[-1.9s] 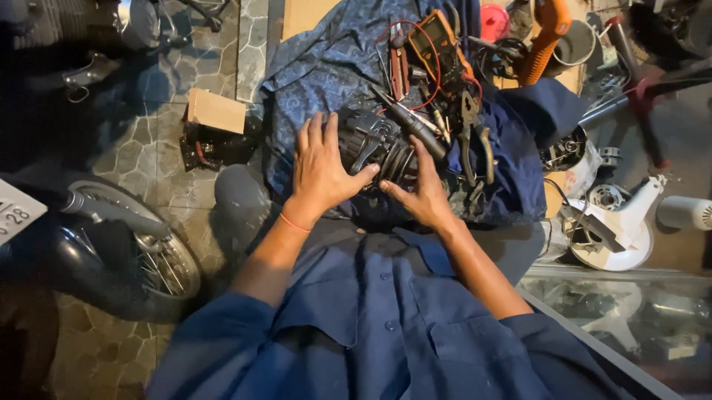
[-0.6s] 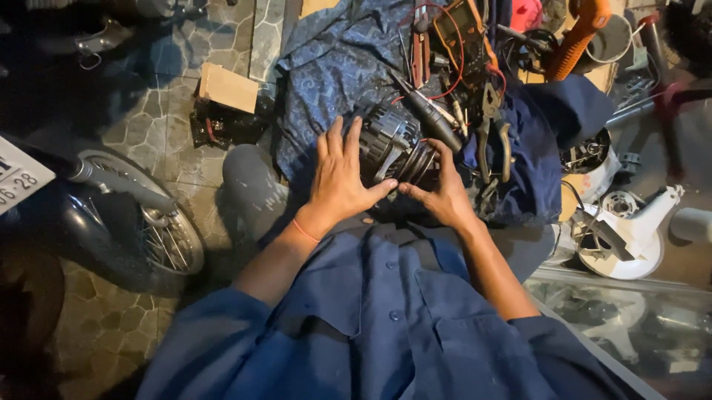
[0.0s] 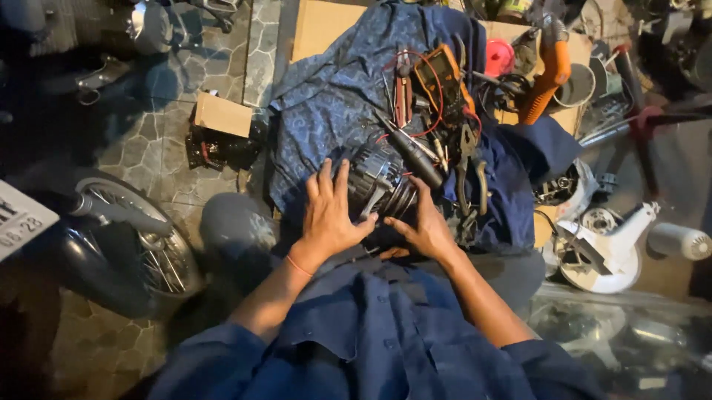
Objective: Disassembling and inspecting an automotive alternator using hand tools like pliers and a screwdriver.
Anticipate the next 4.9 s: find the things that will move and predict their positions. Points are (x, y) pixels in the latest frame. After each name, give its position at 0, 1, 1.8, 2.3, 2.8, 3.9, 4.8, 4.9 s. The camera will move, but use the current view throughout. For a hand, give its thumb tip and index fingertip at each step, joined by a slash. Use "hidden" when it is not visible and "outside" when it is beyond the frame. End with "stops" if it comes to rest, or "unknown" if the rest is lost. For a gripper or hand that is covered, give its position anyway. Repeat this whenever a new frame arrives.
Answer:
combination pliers with olive handles: (469, 161) (469, 161) (467, 157) (464, 152) (407, 146) stops
left hand: (374, 222)/(345, 162) (373, 216)/(343, 154) (363, 206)/(335, 147) (368, 200)/(340, 148) (366, 198)/(339, 148) (363, 202)/(336, 147) stops
right hand: (383, 218)/(408, 170) (434, 165)/(427, 154) (466, 183)/(474, 166) (463, 169)/(462, 156) (460, 160)/(462, 147) (518, 209)/(515, 196) (429, 212)/(436, 199) (397, 228)/(420, 189)

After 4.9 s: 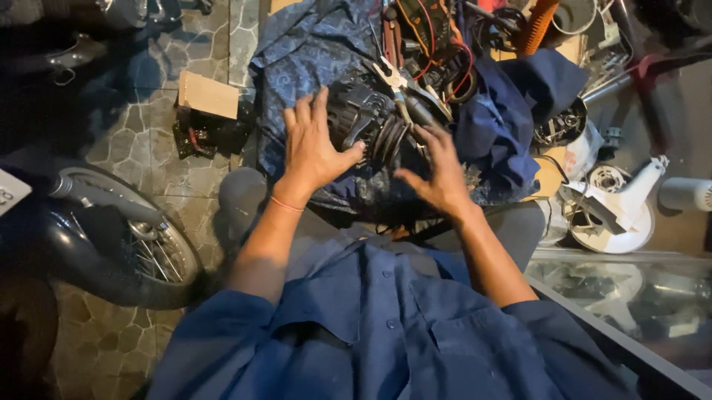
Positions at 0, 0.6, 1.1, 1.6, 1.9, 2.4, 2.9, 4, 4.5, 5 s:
black and silver alternator: (363, 121) (363, 143) (358, 151) (361, 151) (359, 147) (362, 148) (363, 149) (362, 148) (356, 140) (355, 147)
long black-handled screwdriver: (418, 111) (418, 111) (418, 111) (418, 111) (418, 111) (418, 111) (418, 111) (418, 111) (418, 111) (398, 96)
combination pliers with olive handles: (402, 90) (402, 90) (402, 90) (402, 90) (402, 90) (402, 90) (402, 90) (435, 81) (431, 94) (431, 94)
left hand: (360, 150)/(323, 87) (360, 193)/(318, 136) (367, 203)/(312, 151) (371, 194)/(319, 141) (371, 189)/(320, 136) (370, 190)/(319, 135) (366, 195)/(320, 135) (365, 194)/(320, 132) (353, 181)/(317, 114) (352, 191)/(316, 119)
right hand: (397, 173)/(417, 126) (384, 171)/(402, 137) (382, 183)/(397, 142) (383, 186)/(397, 143) (396, 167)/(405, 137) (435, 164)/(447, 145) (441, 142)/(446, 118) (460, 102)/(454, 88) (419, 112)/(408, 91) (416, 104)/(417, 94)

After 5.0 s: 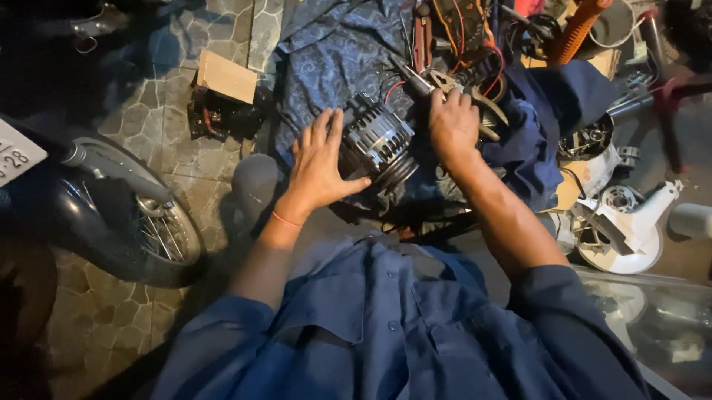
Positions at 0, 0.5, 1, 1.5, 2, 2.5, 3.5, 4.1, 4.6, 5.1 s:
black and silver alternator: (375, 142) (374, 144) (376, 142) (377, 144) (378, 143) (375, 137) (379, 130) (394, 154) (375, 118) (365, 129)
long black-handled screwdriver: (428, 93) (453, 120) (421, 160) (453, 158) (466, 157) (436, 140) (333, 62) (464, 168) (442, 139) (458, 162)
left hand: (367, 186)/(339, 110) (367, 190)/(340, 114) (376, 191)/(340, 114) (387, 182)/(336, 114) (368, 194)/(329, 111) (367, 174)/(326, 112) (386, 178)/(323, 141) (377, 198)/(348, 133) (360, 163)/(331, 99) (354, 174)/(321, 118)
right hand: (438, 104)/(440, 95) (445, 138)/(454, 123) (432, 188)/(434, 145) (442, 194)/(436, 157) (440, 185)/(452, 147) (404, 165)/(427, 135) (415, 139)/(429, 93) (422, 184)/(439, 159) (405, 153)/(421, 127) (426, 179)/(449, 145)

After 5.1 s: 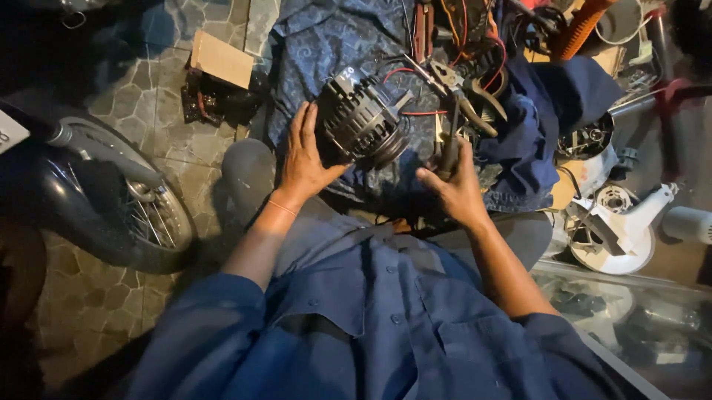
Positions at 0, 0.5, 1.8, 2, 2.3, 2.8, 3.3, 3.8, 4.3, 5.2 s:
black and silver alternator: (360, 118) (367, 113) (367, 113) (367, 113) (367, 113) (367, 113) (367, 113) (361, 101) (363, 108) (363, 107)
long black-handled screwdriver: (449, 153) (431, 174) (448, 177) (450, 178) (450, 178) (447, 176) (436, 166) (451, 133) (452, 140) (453, 141)
left hand: (348, 164)/(315, 104) (438, 158)/(431, 166) (440, 139)/(438, 147) (441, 140)/(441, 148) (441, 141)/(440, 148) (442, 139)/(441, 144) (401, 141)/(378, 71) (388, 120)/(366, 71) (388, 126)/(369, 74) (387, 128)/(368, 77)
right hand: (421, 171)/(446, 138) (407, 194)/(430, 142) (460, 205)/(464, 195) (463, 206)/(465, 196) (463, 208)/(465, 198) (456, 199)/(466, 193) (448, 193)/(452, 182) (472, 163)/(480, 136) (483, 147)/(481, 162) (483, 145)/(472, 152)

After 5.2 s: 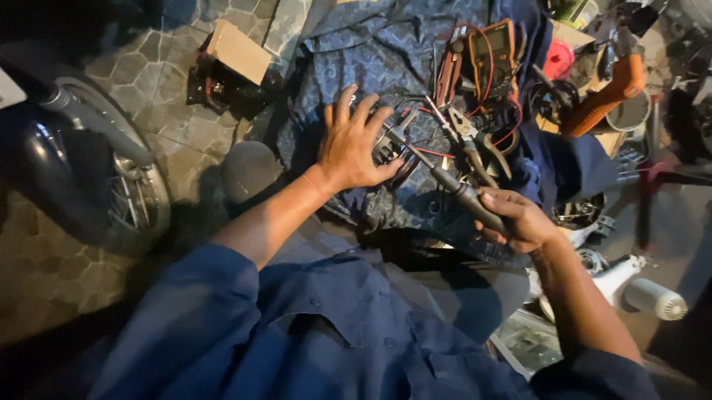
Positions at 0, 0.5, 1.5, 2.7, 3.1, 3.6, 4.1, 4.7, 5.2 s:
black and silver alternator: (376, 136) (376, 136) (369, 133) (378, 140) (374, 139) (385, 127) (374, 128) (382, 100) (384, 84)
long black-handled screwdriver: (456, 187) (453, 185) (447, 181) (460, 201) (432, 184) (430, 165) (424, 167) (430, 122) (435, 120)
left hand: (397, 162)/(389, 111) (397, 162)/(388, 112) (394, 159)/(387, 109) (394, 184)/(381, 98) (372, 194)/(312, 140) (362, 177)/(319, 128) (374, 154)/(332, 100) (396, 80)/(333, 15) (392, 71)/(345, 28)
right hand: (484, 197)/(472, 201) (464, 211)/(470, 191) (461, 207)/(465, 183) (448, 195)/(444, 153) (408, 198)/(442, 153) (397, 175)/(449, 135) (394, 167)/(428, 140) (391, 126)/(418, 105) (410, 112)/(431, 95)

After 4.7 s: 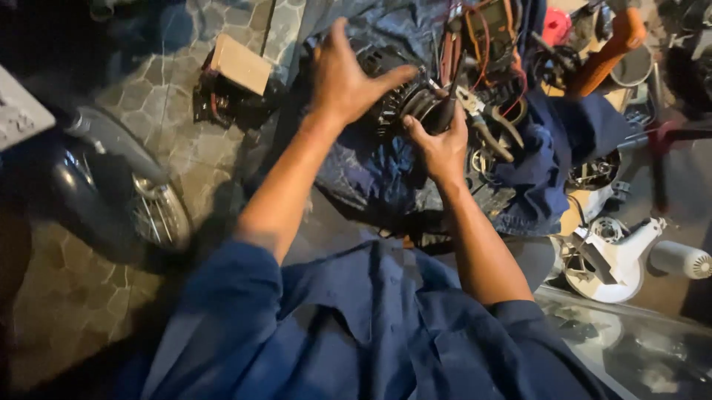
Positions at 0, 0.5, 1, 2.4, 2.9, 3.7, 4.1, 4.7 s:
black and silver alternator: (395, 94) (395, 76) (384, 133) (398, 120) (407, 121) (408, 118) stops
long black-handled screwdriver: (446, 109) (451, 106) (438, 149) (454, 145) (480, 172) (471, 165) (472, 164) (479, 156)
left hand: (410, 71)/(343, 19) (406, 63)/(356, 29) (423, 94)/(350, 46) (422, 141)/(377, 69) (439, 139)/(381, 62) (432, 132)/(384, 62) stops
right hand: (409, 117)/(433, 94) (426, 101)/(443, 83) (417, 144)/(418, 146) (437, 147)/(440, 135) (474, 183)/(477, 139) (468, 185)/(465, 142) (467, 187)/(465, 141) (481, 177)/(498, 156)

